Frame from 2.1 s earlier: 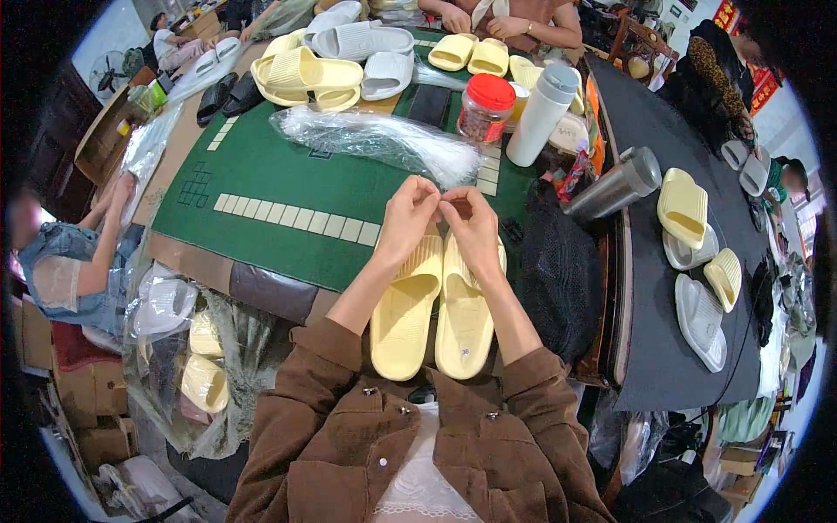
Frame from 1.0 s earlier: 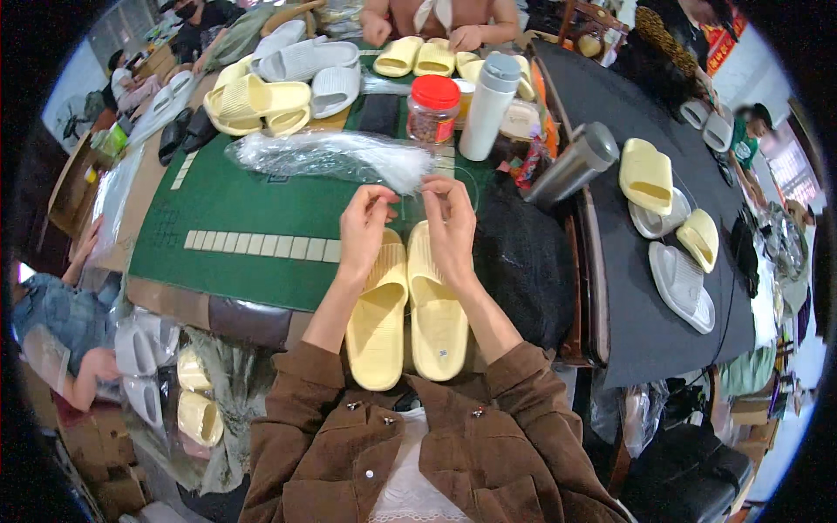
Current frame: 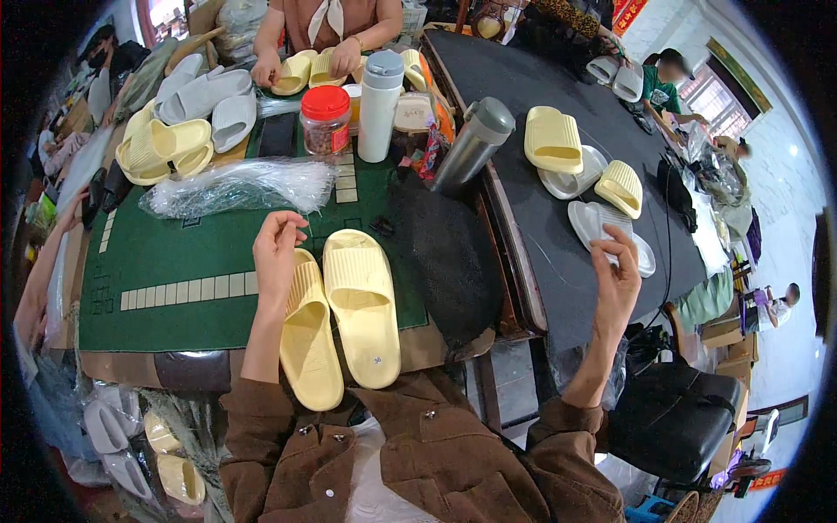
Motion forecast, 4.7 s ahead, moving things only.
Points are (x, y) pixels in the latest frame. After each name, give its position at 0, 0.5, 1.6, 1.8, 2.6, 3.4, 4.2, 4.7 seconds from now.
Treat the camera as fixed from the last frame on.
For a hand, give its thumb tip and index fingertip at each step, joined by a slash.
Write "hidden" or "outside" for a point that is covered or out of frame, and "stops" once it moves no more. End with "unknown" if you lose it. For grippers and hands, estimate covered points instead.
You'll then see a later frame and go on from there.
yellow slipper: (309, 332) (309, 332) (309, 332) (309, 332) (309, 332) (309, 332) (309, 332) (298, 317)
yellow slipper: (619, 188) (619, 188) (626, 185) (624, 207) (584, 189) (606, 253) (604, 260) (606, 261)
yellow slipper: (553, 140) (553, 140) (541, 155) (536, 167) (529, 160) (566, 209) stops
left hand: (291, 223)/(299, 219) (293, 222)/(301, 220) (294, 224)/(302, 221) (295, 224)/(302, 221) (292, 224)/(299, 221) (297, 224)/(304, 221) (302, 222)/(306, 219) (353, 342)/(345, 311)
right hand: (595, 247)/(594, 241) (633, 183)/(638, 176) (626, 155)/(640, 162) (620, 176)/(634, 177) (569, 167)/(550, 129) (608, 214)/(605, 203) (592, 233)/(592, 230) (594, 231)/(586, 222)

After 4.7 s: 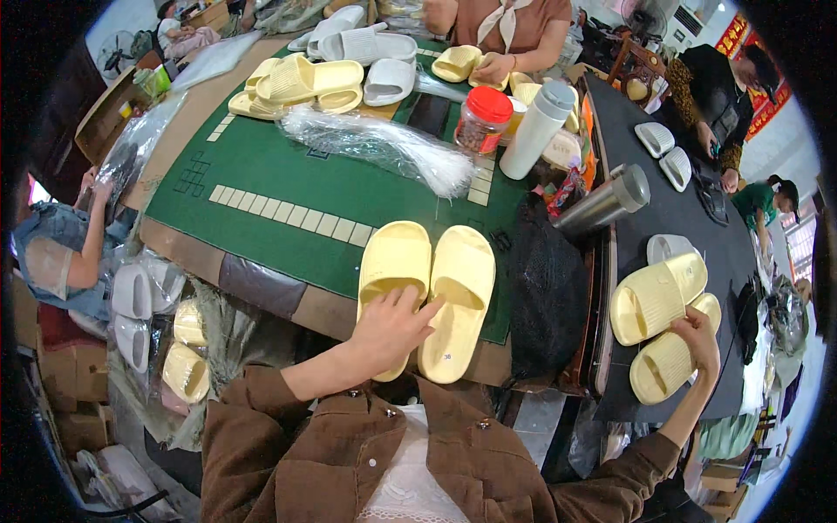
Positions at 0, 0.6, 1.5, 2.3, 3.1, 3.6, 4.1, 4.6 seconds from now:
yellow slipper: (392, 285) (319, 254) (197, 230) (198, 221) stops
yellow slipper: (456, 302) (381, 272) (244, 209) (136, 194) stops
yellow slipper: (671, 356) (666, 362) (488, 239) (455, 264) (450, 296) (450, 296) (450, 296) (458, 305)
yellow slipper: (657, 297) (666, 303) (422, 278) (398, 274) (394, 278) (396, 278) (396, 278) (403, 285)
thin clear plastic tie: hidden hidden hidden hidden hidden hidden (381, 182) (428, 204)
left hand: (430, 330)/(437, 299) (365, 276)/(358, 257) (255, 219)/(247, 193) (370, 279)/(366, 232) (373, 272)/(388, 229) (376, 274)/(387, 230) (377, 277)/(387, 231) (386, 282)/(393, 239)
right hand: (672, 325)/(668, 313) (682, 326)/(677, 320) (492, 296)/(479, 255) (480, 258)/(491, 226) (595, 220)/(570, 203) (503, 220)/(494, 205) (438, 211)/(438, 180) (467, 221)/(462, 213)

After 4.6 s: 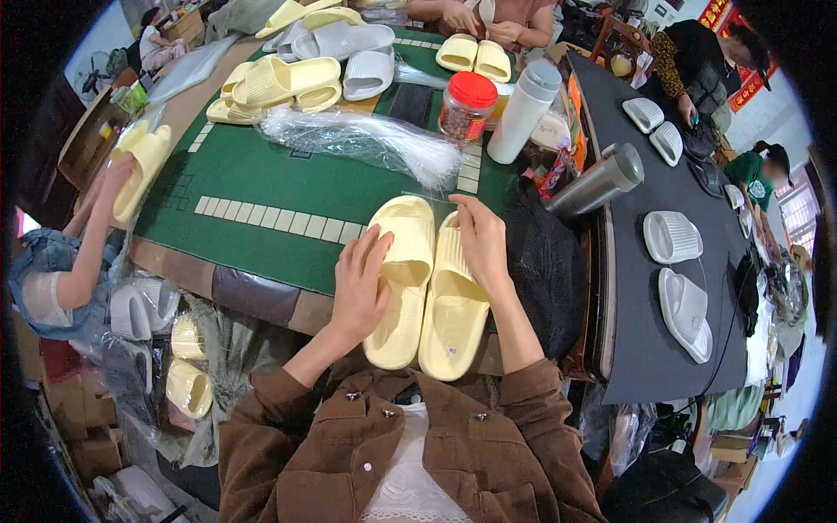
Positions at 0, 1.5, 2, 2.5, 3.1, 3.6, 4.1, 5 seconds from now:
thin clear plastic tie: (418, 196) (378, 220) (383, 392) hidden hidden hidden hidden (435, 203)
left hand: (381, 279)/(386, 236) (370, 257)/(377, 250) (383, 356)/(394, 344) (406, 322)/(409, 274) (411, 340)/(399, 270) (435, 304)/(415, 266) (439, 293)/(418, 282) (442, 288)/(423, 272)
right hand: (460, 211)/(454, 203) (496, 252)/(495, 239) (442, 383)/(426, 369) (455, 329)/(448, 313) (458, 312)/(455, 295) (447, 305)/(446, 284) (485, 269)/(480, 252) (449, 201)/(445, 196)

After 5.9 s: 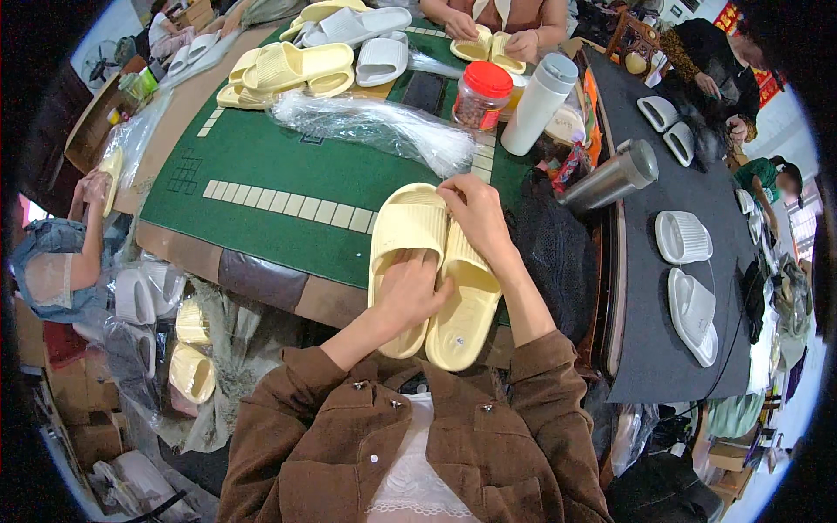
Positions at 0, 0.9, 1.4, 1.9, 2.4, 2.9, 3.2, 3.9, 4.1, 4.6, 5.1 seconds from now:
yellow slipper: (407, 259) (404, 281) stops
thin clear plastic tie: (439, 194) (454, 182) (453, 185) (453, 184) (450, 184) (455, 187) (450, 185) (455, 188) (455, 186) (459, 188) (448, 186)
left hand: (448, 280)/(428, 263) (449, 194)/(449, 190) (446, 189)/(444, 189) (446, 194)/(446, 189) stops
right hand: (446, 190)/(445, 186) (465, 184)/(461, 179) (467, 183)/(460, 174) (462, 186)/(454, 178) (458, 189)/(451, 180) (466, 186)/(458, 181) (459, 189)/(452, 183) (462, 187)/(454, 180) (462, 186)/(453, 179) (475, 181)/(464, 174) (460, 187)/(450, 187)

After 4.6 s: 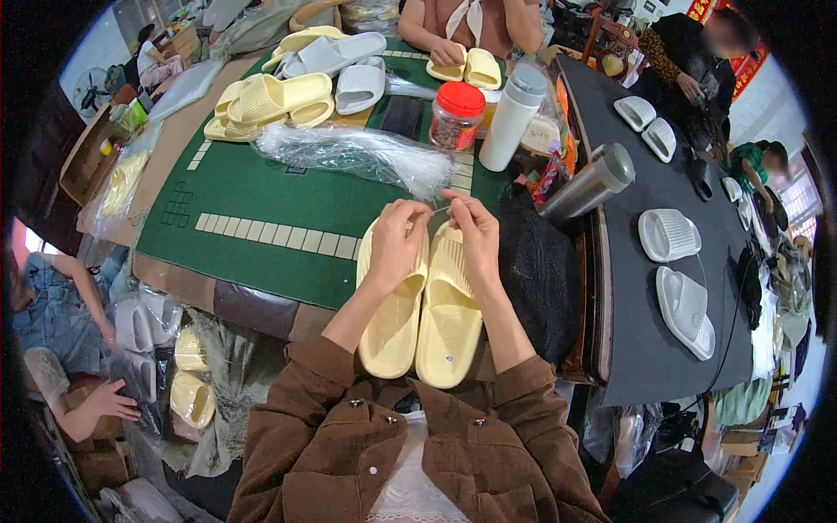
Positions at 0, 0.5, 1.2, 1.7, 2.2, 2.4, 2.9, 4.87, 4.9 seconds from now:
right hand: (454, 201)/(443, 195) (441, 208)/(431, 209) (440, 205)/(430, 205) (450, 203)/(439, 204) (437, 210)/(428, 205) (453, 202)/(443, 197) (467, 198)/(449, 196) (449, 205)/(439, 204) (446, 206)/(436, 206)

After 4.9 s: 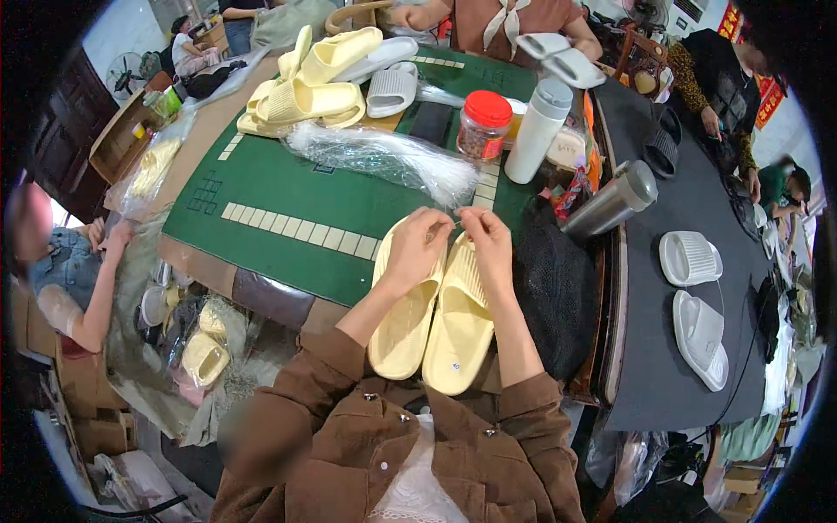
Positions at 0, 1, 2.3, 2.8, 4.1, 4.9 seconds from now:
light gray slipper: (701, 340) (701, 340) (701, 340) (701, 340) (691, 307) (660, 368)
light gray slipper: (691, 258) (691, 258) (691, 258) (691, 258) (687, 258) (657, 301)
right hand: (467, 214)/(458, 214) (463, 215)/(456, 207) (679, 341)/(664, 324) (712, 353)/(720, 344) (709, 269)/(707, 270) (684, 318)/(672, 329)

